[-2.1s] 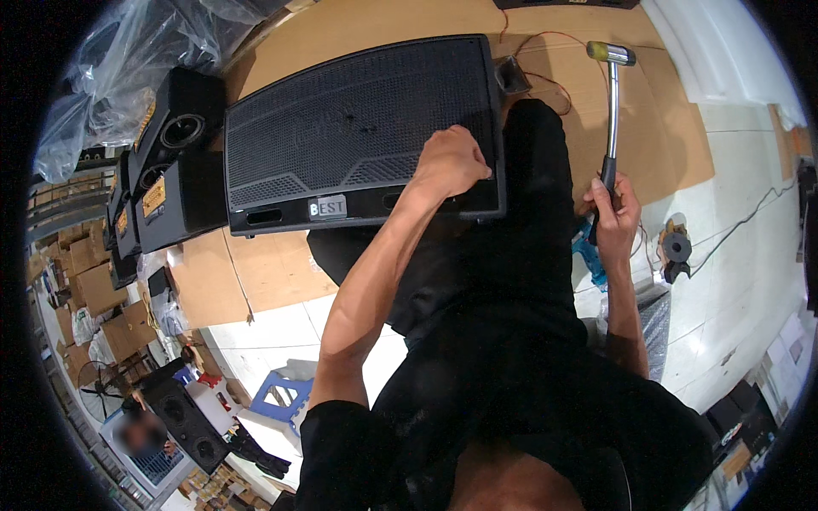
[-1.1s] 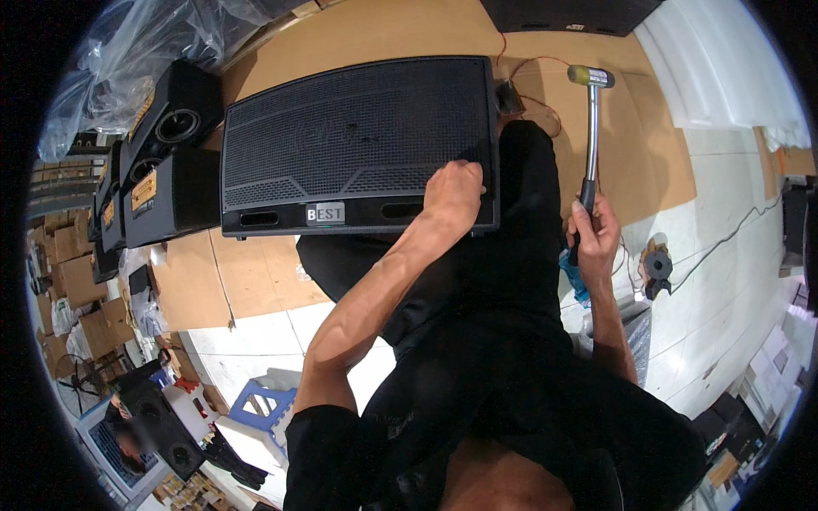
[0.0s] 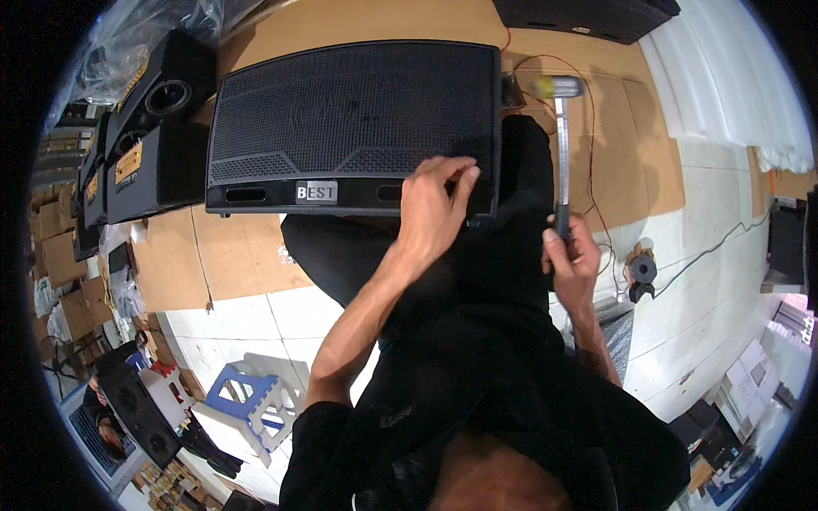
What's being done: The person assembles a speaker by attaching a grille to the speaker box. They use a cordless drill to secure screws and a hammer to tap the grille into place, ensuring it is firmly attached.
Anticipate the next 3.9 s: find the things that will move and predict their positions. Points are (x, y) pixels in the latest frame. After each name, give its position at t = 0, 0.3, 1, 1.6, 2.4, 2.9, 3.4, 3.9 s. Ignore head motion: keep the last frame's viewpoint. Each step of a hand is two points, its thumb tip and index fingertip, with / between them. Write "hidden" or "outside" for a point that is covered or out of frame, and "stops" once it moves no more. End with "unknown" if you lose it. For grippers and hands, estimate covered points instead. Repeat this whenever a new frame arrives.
mallet with yellow and black head: (562, 160) (403, 204) (350, 210) (351, 206) (356, 214) (361, 207) (359, 207) (361, 200)
left hand: (474, 176)/(470, 167) (427, 216)/(441, 219) (358, 205)/(376, 219) (361, 204)/(378, 217) (366, 215)/(383, 227) (371, 205)/(386, 220) (369, 203)/(386, 220) (368, 195)/(385, 214)
right hand: (544, 234)/(547, 226) (485, 260)/(484, 249) (494, 171)/(502, 168) (502, 176)/(503, 174) (495, 173)/(497, 171) (502, 173)/(507, 165) stops

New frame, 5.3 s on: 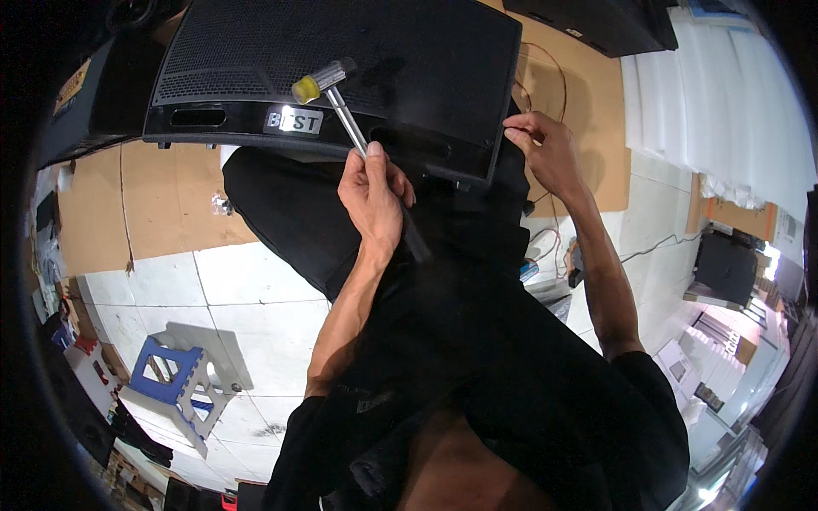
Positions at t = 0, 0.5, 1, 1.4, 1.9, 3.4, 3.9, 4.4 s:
mallet with yellow and black head: (359, 144) (363, 146) (369, 142) (368, 142) (373, 141) (370, 145) (377, 145) (388, 145)
left hand: (375, 145)/(389, 168) (380, 149)/(392, 172) (385, 145)/(394, 170) (384, 145)/(396, 167) (390, 144)/(400, 164) (385, 150)/(395, 171) (391, 149)/(403, 170) (402, 149)/(414, 171)
right hand: (509, 133)/(510, 127) (496, 142)/(496, 139) (496, 153)/(491, 139) (495, 174)/(493, 139) (500, 164)/(501, 144) (494, 135)/(501, 131) (489, 142)/(491, 143) (486, 131)/(479, 137)

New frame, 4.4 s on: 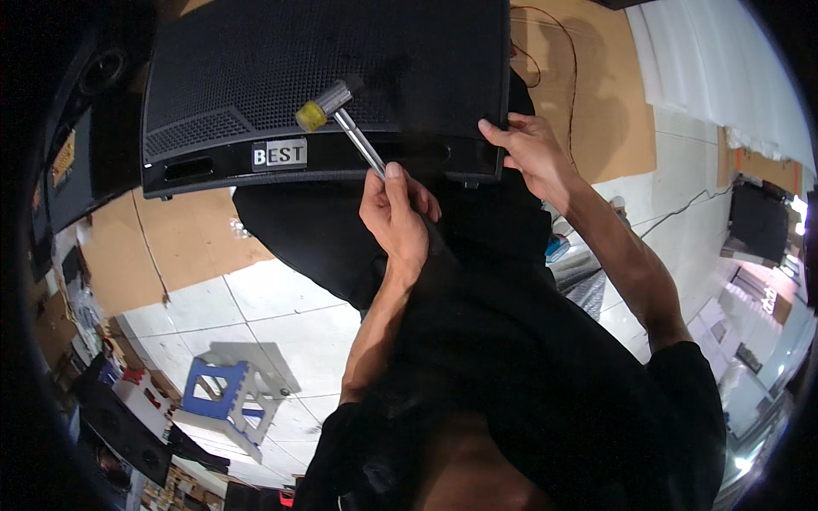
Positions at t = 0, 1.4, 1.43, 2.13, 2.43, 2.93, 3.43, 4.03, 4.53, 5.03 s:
mallet with yellow and black head: (376, 162) (523, 201) (531, 196) (544, 178) (536, 186) (584, 176) (583, 178) (575, 176) (577, 176) (586, 179)
left hand: (392, 165)/(409, 184) (324, 135)/(303, 136) (324, 136)/(304, 137) (325, 136)/(309, 136) (321, 137)/(306, 135) outside (651, 476)/(653, 469) (496, 148)/(492, 136) (352, 65)/(354, 52) outside
right hand: (483, 121)/(480, 126) (534, 232)/(544, 223) (539, 233)/(548, 224) (547, 227)/(555, 220) (541, 230)/(551, 219) (576, 214)/(560, 222) (575, 212)/(557, 219) (569, 207)/(550, 218) (570, 202)/(553, 212) (577, 204)/(561, 214)

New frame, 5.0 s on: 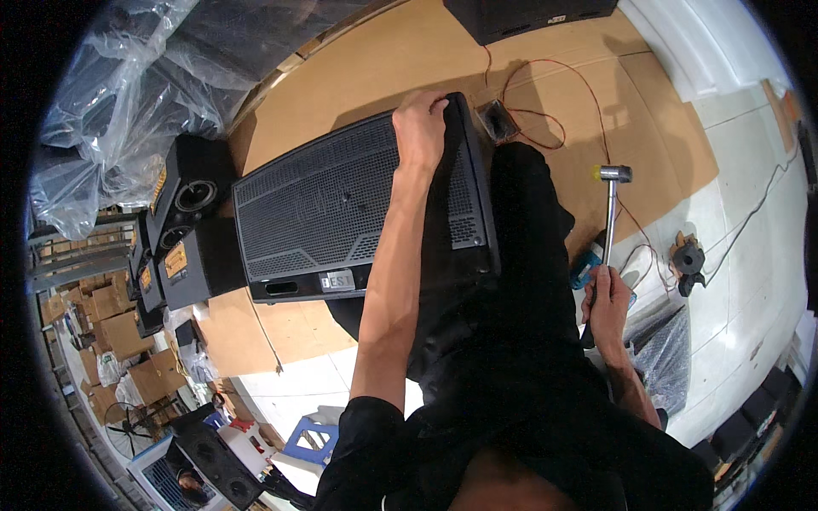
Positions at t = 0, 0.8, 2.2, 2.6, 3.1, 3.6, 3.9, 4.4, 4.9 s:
mallet with yellow and black head: (610, 236) (611, 231) (512, 141) (507, 138) (506, 135) (504, 132) (508, 133) (504, 127) (510, 111)
left hand: (441, 102)/(438, 92) (447, 106)/(441, 91) (447, 107)/(422, 85) (450, 106)/(418, 82) (447, 104)/(423, 83) (447, 102)/(424, 86) (446, 101)/(424, 86) (410, 118)/(393, 107) (411, 116)/(393, 107)
right hand: (602, 266)/(591, 279) (607, 259)/(592, 272) (527, 170)/(538, 179) (522, 165)/(536, 172) (523, 160)/(538, 168) (520, 157)/(536, 165) (520, 156)/(535, 163) (515, 152)/(533, 158) (518, 148)/(534, 153)

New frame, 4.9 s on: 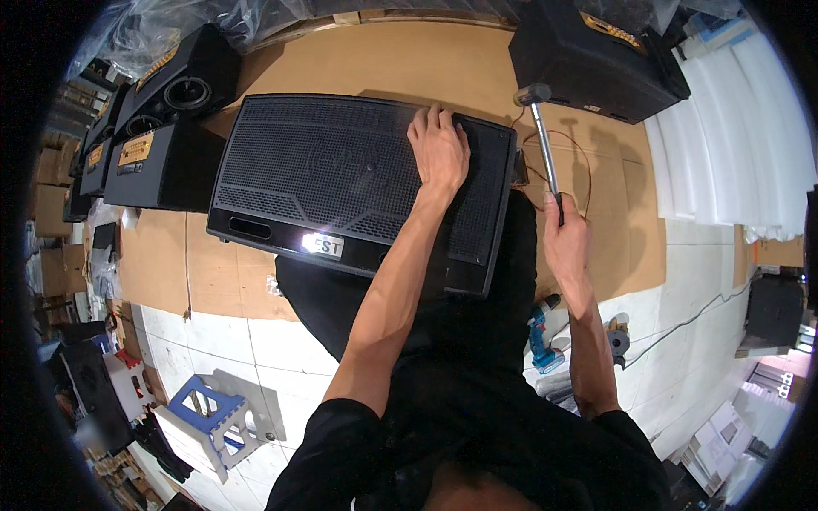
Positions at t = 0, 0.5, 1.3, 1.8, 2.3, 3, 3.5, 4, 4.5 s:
mallet with yellow and black head: (550, 166) (537, 182) (577, 239) (563, 254) (559, 255) (552, 252) (552, 239) (540, 222) (467, 201)
left hand: (458, 126)/(447, 109) (460, 126)/(450, 110) (409, 204)/(408, 192) (386, 185)/(380, 176) (219, 206)/(218, 206) (224, 200)/(226, 200) (228, 197)/(229, 202) (226, 191)/(224, 195) (226, 188)/(226, 189)
right hand: (545, 198)/(549, 208) (537, 204)/(545, 215) (571, 261)/(560, 271) (557, 276)/(545, 292) (554, 273)/(543, 290) (551, 272)/(540, 287) (551, 262)/(539, 275) (535, 252)/(523, 263) (468, 233)/(462, 243)

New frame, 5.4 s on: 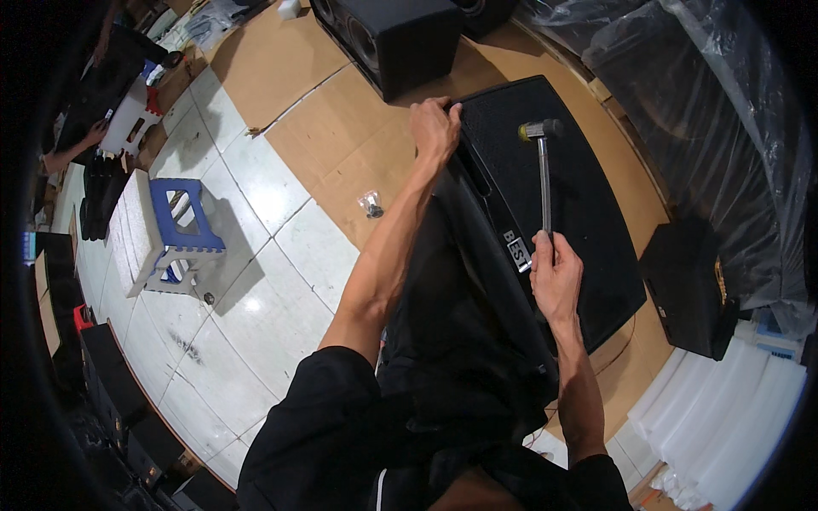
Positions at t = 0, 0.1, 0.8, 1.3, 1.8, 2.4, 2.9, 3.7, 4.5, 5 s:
mallet with yellow and black head: (546, 207) (547, 201) (546, 212) (547, 216) (546, 215) (548, 220) (546, 229) (509, 168) (488, 158) (491, 155)
right hand: (542, 235)/(536, 255) (541, 230)/(535, 250) (542, 238)/(533, 254) (542, 241)/(533, 258) (538, 244)/(532, 252) (540, 247)/(534, 259) (539, 254)/(531, 273) (513, 190)/(513, 211) (492, 176)/(499, 196) (493, 174)/(500, 194)

